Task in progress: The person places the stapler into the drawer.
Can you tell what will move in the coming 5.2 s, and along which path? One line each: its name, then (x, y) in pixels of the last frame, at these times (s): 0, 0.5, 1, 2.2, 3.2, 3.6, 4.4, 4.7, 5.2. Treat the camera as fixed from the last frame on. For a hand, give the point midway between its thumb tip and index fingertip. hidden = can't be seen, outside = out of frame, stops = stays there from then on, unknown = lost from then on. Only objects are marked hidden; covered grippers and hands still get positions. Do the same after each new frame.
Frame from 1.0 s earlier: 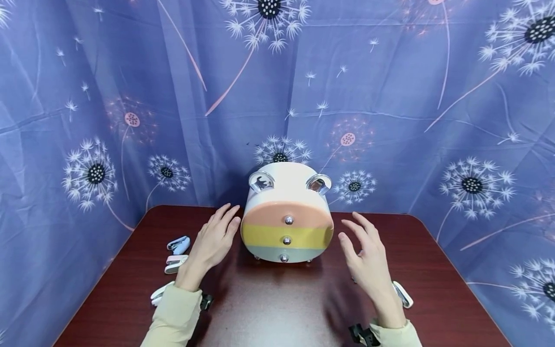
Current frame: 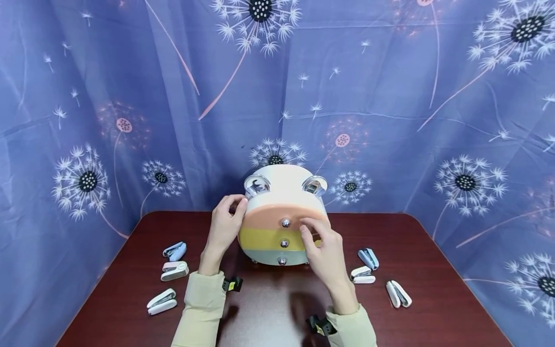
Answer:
peach drawer with silver knob: (284, 217) (284, 216) (284, 216) (285, 227) (286, 236) (286, 241) (286, 245) (285, 247) (286, 250)
right hand: (304, 224) (287, 224) (285, 223) (286, 240) (287, 253) (288, 259) (289, 264) (288, 269) (288, 277)

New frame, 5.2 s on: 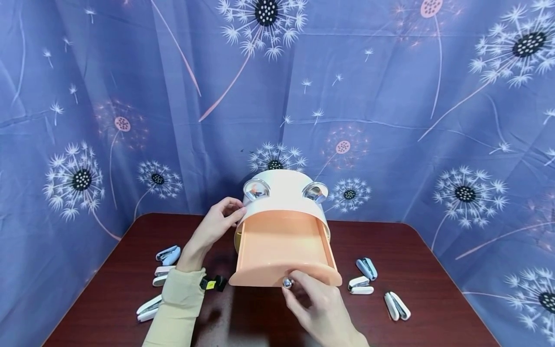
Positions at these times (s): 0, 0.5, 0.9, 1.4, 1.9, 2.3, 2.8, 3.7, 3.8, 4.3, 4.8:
pinkish-white mini stapler: (397, 307) (397, 307) (397, 307) (397, 307) (397, 307) (397, 307) (396, 305) (394, 281) (390, 272) (362, 239) (322, 236)
right hand: (288, 285) (288, 291) (329, 282) (369, 257) (384, 262) (391, 282) (389, 302) (387, 278) (384, 268) (356, 239) (316, 236)

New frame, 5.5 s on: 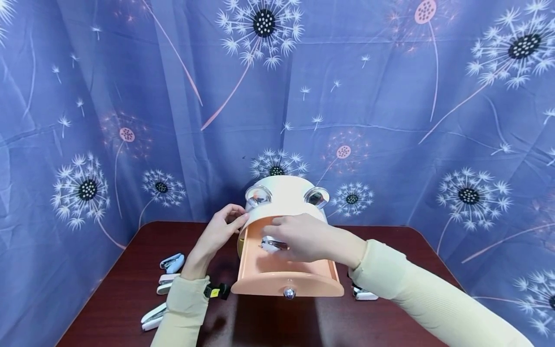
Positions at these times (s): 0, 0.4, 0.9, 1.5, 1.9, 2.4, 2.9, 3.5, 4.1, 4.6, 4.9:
pinkish-white mini stapler: (274, 245) (262, 254) (263, 256) stops
right hand: (273, 248) (257, 256) (258, 259) (272, 250) (301, 243) (350, 239) (373, 246) (369, 266) (369, 269) (372, 267) (374, 259)

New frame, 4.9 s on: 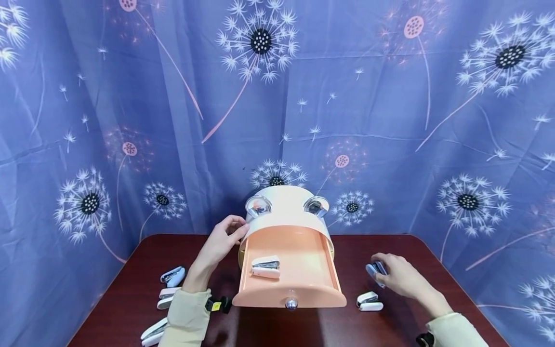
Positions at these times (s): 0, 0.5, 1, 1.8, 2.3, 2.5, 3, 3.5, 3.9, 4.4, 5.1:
light blue mini stapler: (376, 272) (373, 254) (351, 251) (305, 257) (294, 254) (292, 254) stops
right hand: (376, 267) (369, 253) (346, 250) (302, 258) (290, 256) (287, 255) (283, 252) (285, 250) (309, 247) (350, 249) (366, 277)

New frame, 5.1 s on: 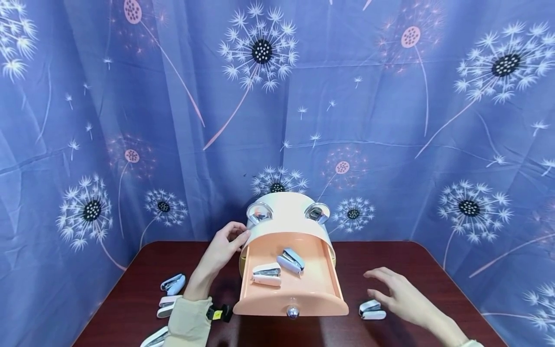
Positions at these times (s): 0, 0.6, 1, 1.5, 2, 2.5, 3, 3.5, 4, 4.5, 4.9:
white mini stapler: (372, 310) (370, 310) (372, 309) (373, 305) (374, 287) (364, 269) (329, 265) (315, 273) (312, 275) stops
right hand: (368, 284) (370, 305) (371, 311) (373, 308) (375, 291) (363, 273) (331, 269) (316, 277) (314, 279) (313, 277) (324, 271)

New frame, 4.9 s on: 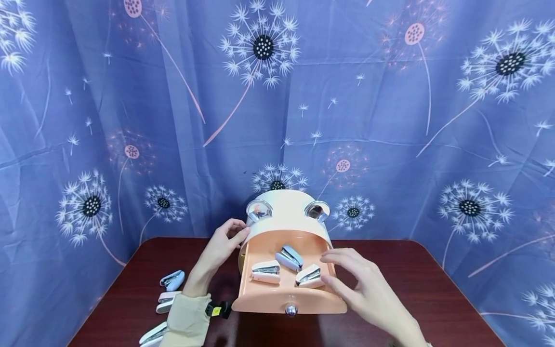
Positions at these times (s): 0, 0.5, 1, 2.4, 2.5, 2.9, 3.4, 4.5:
peach drawer with silver knob: (289, 284) (289, 284) (288, 285) (288, 271) (286, 266) (285, 254) (286, 245) (286, 241)
right hand: (323, 270) (310, 300) (290, 321) (293, 287) (293, 285) (293, 271) (290, 258) (318, 237)

